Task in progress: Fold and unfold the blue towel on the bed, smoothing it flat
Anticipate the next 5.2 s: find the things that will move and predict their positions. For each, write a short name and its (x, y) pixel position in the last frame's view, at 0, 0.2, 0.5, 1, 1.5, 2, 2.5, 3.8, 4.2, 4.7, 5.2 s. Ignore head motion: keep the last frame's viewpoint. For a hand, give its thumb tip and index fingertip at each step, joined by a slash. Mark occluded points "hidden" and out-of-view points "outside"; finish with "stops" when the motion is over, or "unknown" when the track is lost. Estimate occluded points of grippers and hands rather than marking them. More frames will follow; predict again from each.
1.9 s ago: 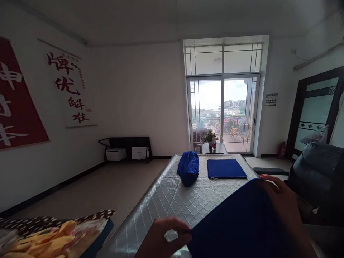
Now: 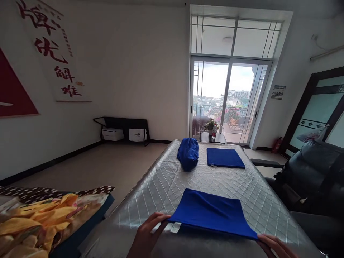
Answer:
blue towel: (212, 214) (212, 214) (213, 214) (212, 169) (208, 192) (205, 196) stops

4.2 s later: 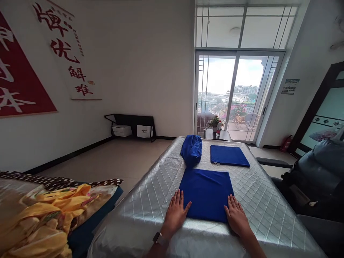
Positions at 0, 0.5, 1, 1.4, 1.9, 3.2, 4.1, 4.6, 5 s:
left hand: (190, 203)/(183, 192) (189, 201)/(181, 192) (221, 191)/(218, 182) (190, 189)/(182, 181) (189, 190)/(182, 182) (221, 178)/(218, 172) (201, 172)/(196, 168) (220, 177)/(216, 172) (196, 174)/(193, 169)
right hand: (226, 206)/(228, 196) (223, 191)/(226, 184) (224, 192)/(226, 184) (223, 192)/(226, 184) (223, 180)/(225, 174) stops

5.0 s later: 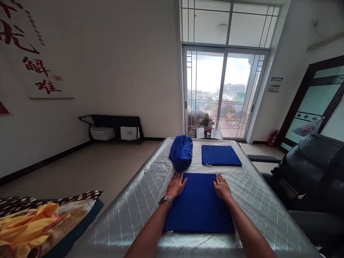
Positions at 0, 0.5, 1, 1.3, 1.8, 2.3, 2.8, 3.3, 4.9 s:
left hand: (187, 179)/(183, 174) (187, 179)/(183, 173) (193, 179)/(192, 173) (217, 182)/(216, 176) (189, 179)/(186, 174) (185, 179)/(181, 173) (185, 179)/(181, 173) (214, 181)/(211, 176) unknown

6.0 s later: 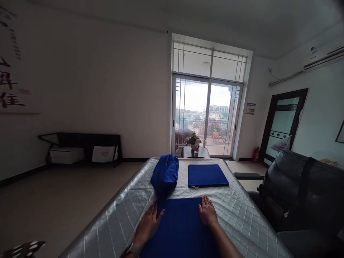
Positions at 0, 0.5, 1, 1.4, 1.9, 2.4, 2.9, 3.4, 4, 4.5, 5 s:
left hand: (162, 213)/(161, 207) (150, 217)/(158, 207) (148, 219)/(159, 208) (149, 219)/(159, 213) (196, 206)/(199, 201) (181, 208)/(179, 200) (168, 208)/(163, 201) (168, 208)/(163, 201) (202, 207)/(201, 200) (167, 207)/(164, 200) (168, 207)/(164, 200)

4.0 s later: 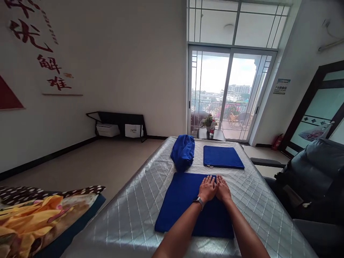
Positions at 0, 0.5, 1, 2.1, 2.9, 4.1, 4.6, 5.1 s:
left hand: (217, 184)/(215, 178) (185, 179)/(182, 173) (186, 179)/(182, 173) (194, 190)/(190, 180) (185, 189)/(179, 181) (180, 203)/(174, 191) (217, 218)/(215, 203) (179, 218)/(173, 202)
right hand: (216, 184)/(217, 176) (214, 183)/(217, 176) (213, 185)/(216, 177) (214, 186)/(217, 179) (215, 197)/(218, 188) (216, 209)/(219, 197) (217, 216)/(218, 202) (216, 214)/(219, 201)

